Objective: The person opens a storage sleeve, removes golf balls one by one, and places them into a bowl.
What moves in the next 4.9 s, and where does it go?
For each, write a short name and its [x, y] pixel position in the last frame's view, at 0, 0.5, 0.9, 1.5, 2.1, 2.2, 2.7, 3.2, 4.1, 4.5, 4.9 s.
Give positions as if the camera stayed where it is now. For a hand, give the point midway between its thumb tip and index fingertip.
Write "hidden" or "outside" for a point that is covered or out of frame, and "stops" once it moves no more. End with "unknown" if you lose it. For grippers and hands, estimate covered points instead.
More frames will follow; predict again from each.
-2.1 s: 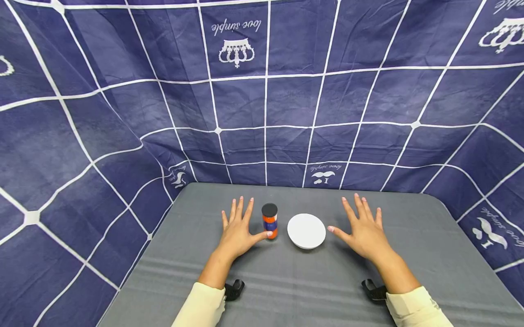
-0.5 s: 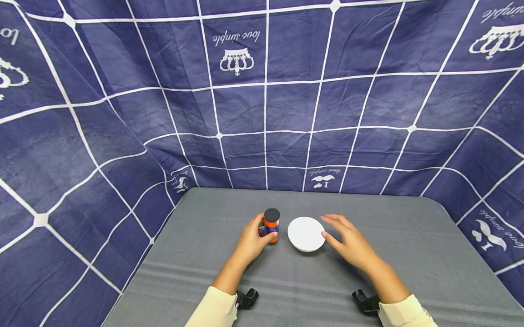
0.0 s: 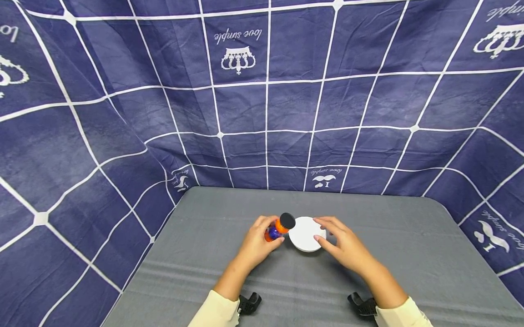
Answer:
clear plastic storage sleeve: [277, 231] [284, 235] [287, 239] [285, 239] [285, 239] [285, 239] [280, 232] [276, 229] [271, 229] stops
black sleeve cap: [287, 221] [297, 226] [303, 232] [305, 234] [307, 234] [308, 233] [320, 227] [332, 226] [339, 238] stops
orange golf ball: [282, 226] [290, 231] [294, 235] [294, 236] [295, 236] [295, 236] [289, 228] [282, 222] [275, 222] stops
blue golf ball: [274, 233] [280, 237] [284, 240] [284, 240] [282, 240] [282, 240] [279, 233] [274, 230] stops
orange golf ball: [269, 237] [274, 241] [277, 243] hidden hidden hidden [272, 239] [268, 236] stops
left hand: [279, 232] [287, 237] [290, 240] [291, 242] [290, 242] [290, 241] [285, 234] [278, 229] [272, 229] stops
right hand: [313, 232] [302, 235] [300, 236] [300, 239] [303, 238] [304, 237] [316, 229] [327, 227] [335, 240] [334, 243] [335, 245]

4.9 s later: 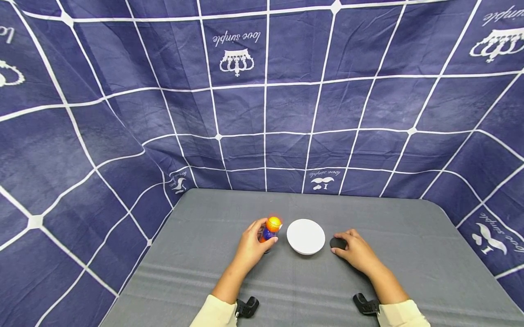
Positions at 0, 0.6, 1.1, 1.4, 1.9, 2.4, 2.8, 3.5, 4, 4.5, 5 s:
clear plastic storage sleeve: [269, 232] [272, 232] [271, 232] [272, 232] [273, 234] [280, 231] [283, 231] stops
orange golf ball: [273, 224] [278, 225] [277, 224] [279, 225] [281, 227] [290, 228] [294, 230] [297, 233] [303, 234] stops
blue golf ball: [269, 233] [271, 233] [270, 233] [272, 233] [272, 234] [278, 232] [282, 233] [283, 229] [287, 231] stops
orange golf ball: [262, 238] [264, 240] [263, 239] [263, 239] [263, 240] hidden hidden hidden hidden [278, 227] hidden
left hand: [270, 232] [272, 234] [272, 233] [274, 233] [276, 236] [282, 234] [286, 234] stops
right hand: [333, 247] [333, 245] [334, 238] [332, 234] [319, 233] [313, 234] [309, 235] stops

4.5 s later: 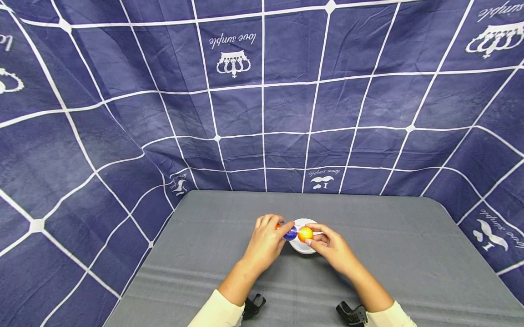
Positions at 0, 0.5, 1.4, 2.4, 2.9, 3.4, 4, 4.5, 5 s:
clear plastic storage sleeve: [287, 232] [286, 232] [279, 232] [274, 231] [273, 232] [274, 232] [276, 233] [280, 231] [279, 229]
blue golf ball: [291, 233] [290, 233] [276, 232] [273, 233] [272, 235] [272, 234] [274, 235] [275, 231] [273, 228]
orange golf ball: [278, 227] hidden hidden [266, 240] [266, 240] [265, 240] [268, 241] hidden hidden
left hand: [287, 233] [287, 235] [280, 233] [275, 233] [274, 235] [274, 234] [277, 235] [281, 231] [279, 231]
right hand: [304, 238] [305, 237] [305, 234] [300, 241] [299, 242] [298, 239] [303, 230] stops

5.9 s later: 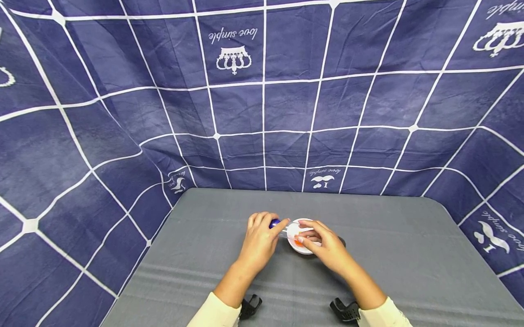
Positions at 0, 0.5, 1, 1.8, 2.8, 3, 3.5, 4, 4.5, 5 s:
clear plastic storage sleeve: [282, 227] [283, 228] [286, 228] [283, 229] [279, 229] [277, 228] [274, 226] [270, 227] stops
blue golf ball: [275, 224] [283, 227] [303, 232] [303, 232] [309, 231] [307, 236] [306, 240] [304, 242] stops
orange golf ball: hidden [273, 225] [289, 230] [287, 231] [270, 234] stops
left hand: [281, 230] [281, 229] [284, 230] [283, 232] [279, 230] [277, 229] [273, 228] stops
right hand: [297, 234] [299, 234] [301, 234] [300, 235] [305, 234] [303, 239] [301, 244] stops

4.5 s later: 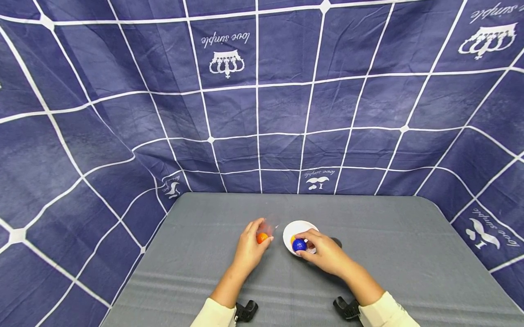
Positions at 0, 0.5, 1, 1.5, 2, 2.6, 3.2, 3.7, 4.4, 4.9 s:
clear plastic storage sleeve: [266, 230] [265, 230] [266, 230] [268, 230] [272, 228] [278, 229] stops
orange golf ball: [262, 238] [262, 238] [262, 238] [263, 239] [262, 237] hidden hidden hidden [293, 234] [299, 236]
left hand: [266, 231] [266, 231] [266, 231] [268, 232] [272, 229] [278, 231] stops
right hand: [293, 249] [296, 249] [296, 249] [295, 248] [298, 239] [299, 233] [295, 236] stops

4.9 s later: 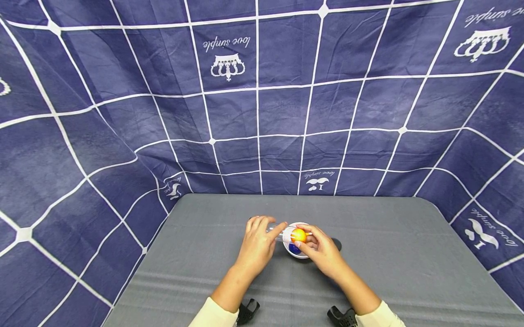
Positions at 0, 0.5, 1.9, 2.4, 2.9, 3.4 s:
clear plastic storage sleeve: [281, 231] [281, 232] [270, 230] [266, 230] stops
orange golf ball: [299, 236] [299, 236] [307, 240] [307, 243] [308, 246] [304, 249]
left hand: [277, 234] [279, 235] [269, 230] [266, 231] stops
right hand: [294, 239] [295, 239] [302, 243] [301, 248] stops

